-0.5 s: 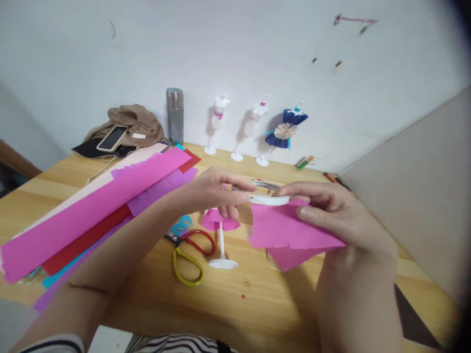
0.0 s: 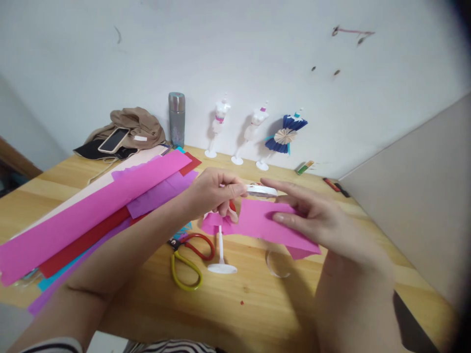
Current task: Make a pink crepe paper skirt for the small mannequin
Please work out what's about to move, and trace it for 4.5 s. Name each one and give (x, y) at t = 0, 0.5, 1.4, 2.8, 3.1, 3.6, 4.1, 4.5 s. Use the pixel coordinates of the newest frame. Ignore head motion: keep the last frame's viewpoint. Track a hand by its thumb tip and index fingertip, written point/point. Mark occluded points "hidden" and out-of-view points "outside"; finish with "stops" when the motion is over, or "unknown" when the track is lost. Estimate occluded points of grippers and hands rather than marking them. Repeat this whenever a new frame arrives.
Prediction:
short pink crepe paper piece: (274, 224) (279, 215) (261, 213) (256, 217) (259, 212) stops
white tape roll: (260, 190) (252, 181) (246, 184) (248, 188) (241, 173) (240, 170) (244, 173) (245, 173)
left hand: (246, 189)/(241, 201) (241, 187)/(241, 196) (238, 194)/(252, 191) (245, 197)/(249, 203) (237, 186)/(240, 192) (237, 186)/(243, 188) (244, 188)/(249, 192) (245, 189)/(253, 191)
right hand: (268, 212)/(258, 180) (280, 206)/(282, 208) (255, 197)/(278, 221) (255, 201)/(272, 222) (259, 200)/(266, 213) (253, 200)/(255, 204) (252, 195)/(255, 202) (254, 192)/(259, 204)

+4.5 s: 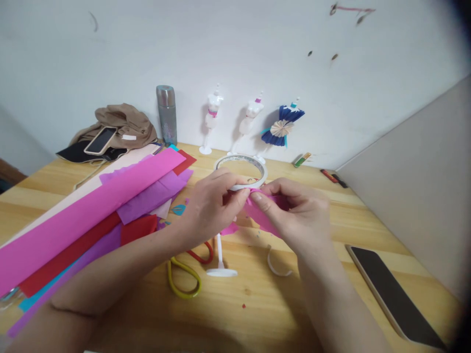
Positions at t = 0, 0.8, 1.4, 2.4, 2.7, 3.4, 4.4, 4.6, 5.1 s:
short pink crepe paper piece: (259, 214) (257, 209) (260, 215) (254, 207) (256, 207) (255, 188) (232, 195) (240, 205) (243, 212)
white tape roll: (241, 172) (237, 173) (239, 173) (231, 174) (234, 177) (225, 164) (228, 158) (235, 166) (236, 162)
left hand: (242, 189)/(250, 190) (241, 184)/(243, 189) (243, 187)/(245, 191) (232, 181)/(234, 186) (232, 183)/(232, 190) (224, 166)/(222, 180) (224, 166)/(222, 174) (231, 177)/(228, 185) (234, 179)/(233, 186)
right hand: (252, 192)/(257, 204) (253, 192)/(258, 204) (251, 193)/(253, 201) (248, 194)/(252, 200) (251, 192)/(255, 198) (219, 202)/(218, 209) unknown

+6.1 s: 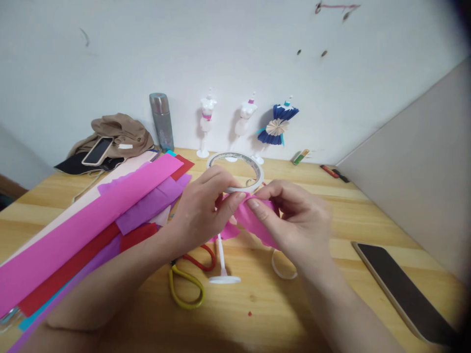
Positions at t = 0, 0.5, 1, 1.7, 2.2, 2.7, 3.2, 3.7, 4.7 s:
left hand: (240, 192)/(240, 196) (242, 192)/(243, 197) (242, 200)/(245, 202) (234, 187)/(229, 194) (239, 191)/(234, 198) (239, 192)/(234, 198) (240, 194)/(238, 199) (243, 196)/(242, 187) (235, 181)/(225, 179)
right hand: (249, 199)/(254, 209) (247, 198)/(258, 210) (247, 197)/(260, 212) (247, 197)/(250, 201) (247, 199)/(246, 205) (245, 201)/(246, 207) (245, 198)/(254, 206) (240, 196)/(244, 192) (248, 191)/(251, 193)

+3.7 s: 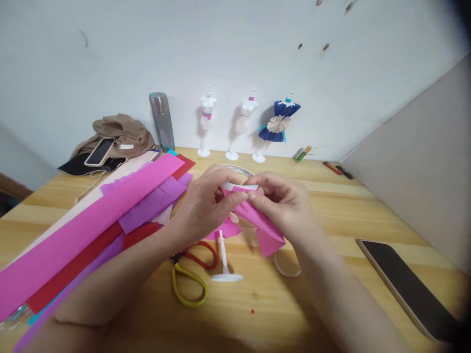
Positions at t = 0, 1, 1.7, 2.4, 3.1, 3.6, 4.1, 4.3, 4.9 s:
short pink crepe paper piece: (256, 216) (258, 210) (252, 213) (254, 210) (252, 210) (254, 210) (251, 222) (242, 221) (239, 222)
white tape roll: (235, 178) (241, 173) (236, 187) (235, 179) (236, 184) (238, 186) (234, 192) (229, 195) (228, 189)
left hand: (244, 194)/(243, 185) (235, 180)/(225, 177) (244, 204)/(218, 214) (237, 195)/(221, 212) (238, 201)/(217, 214) (242, 204)/(217, 216) (234, 209)/(215, 216) (233, 209)/(224, 213) (230, 199)/(218, 209)
right hand: (241, 194)/(245, 190) (249, 189)/(252, 191) (244, 202)/(239, 178) (251, 198)/(256, 199) (250, 201)/(254, 211) (249, 200)/(260, 210) (236, 207)/(242, 206) (229, 210)/(242, 208) (232, 208)/(229, 182)

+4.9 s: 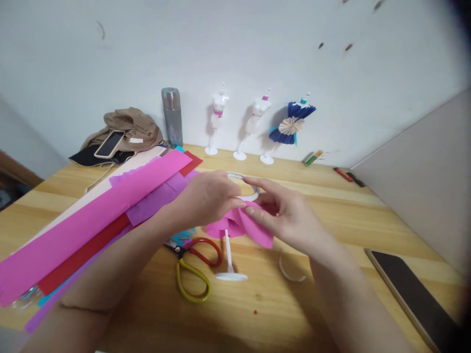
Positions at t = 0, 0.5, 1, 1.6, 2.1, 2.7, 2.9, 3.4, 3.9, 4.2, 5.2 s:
short pink crepe paper piece: (249, 222) (263, 211) (263, 216) (262, 219) (259, 217) (257, 219) (259, 218) (270, 192) (265, 194) (249, 220) (253, 207)
white tape roll: (238, 187) (234, 173) (239, 178) (242, 179) (244, 181) (246, 184) (246, 184) (267, 165) (263, 167) (243, 193) (243, 182)
left hand: (240, 197)/(227, 206) (239, 188)/(222, 201) (245, 190)/(222, 203) (249, 193)/(223, 205) (251, 194)/(226, 207) (252, 201)/(226, 211) (258, 215)/(250, 200) (260, 199)/(251, 209) (218, 175)/(214, 181) (244, 194)/(225, 207) (245, 190)/(224, 204)
right hand: (243, 206)/(239, 180) (249, 202)/(256, 168) (256, 203)/(257, 212) (254, 201)/(249, 205) (257, 196)/(263, 207) (255, 199)/(251, 196) (253, 198)/(253, 199) (277, 177)/(277, 179) (270, 182)/(272, 183) (250, 202)/(245, 205) (259, 198)/(264, 210)

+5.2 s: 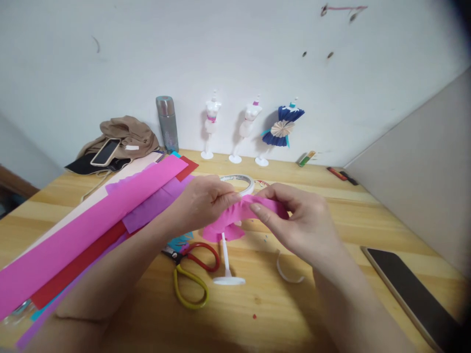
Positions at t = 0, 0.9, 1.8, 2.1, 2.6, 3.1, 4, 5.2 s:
short pink crepe paper piece: (245, 210) (244, 207) (240, 213) (238, 218) (240, 220) (241, 218) (251, 213) (251, 211)
white tape roll: (235, 185) (234, 182) (236, 194) (225, 204) (229, 202) (233, 200) (236, 191) (235, 192)
left hand: (237, 193)/(217, 207) (235, 192)/(215, 205) (241, 190)/(217, 204) (239, 173)/(220, 209) (238, 194)/(217, 207) (237, 194)/(217, 205) (244, 201)/(222, 214) (235, 191)/(214, 201)

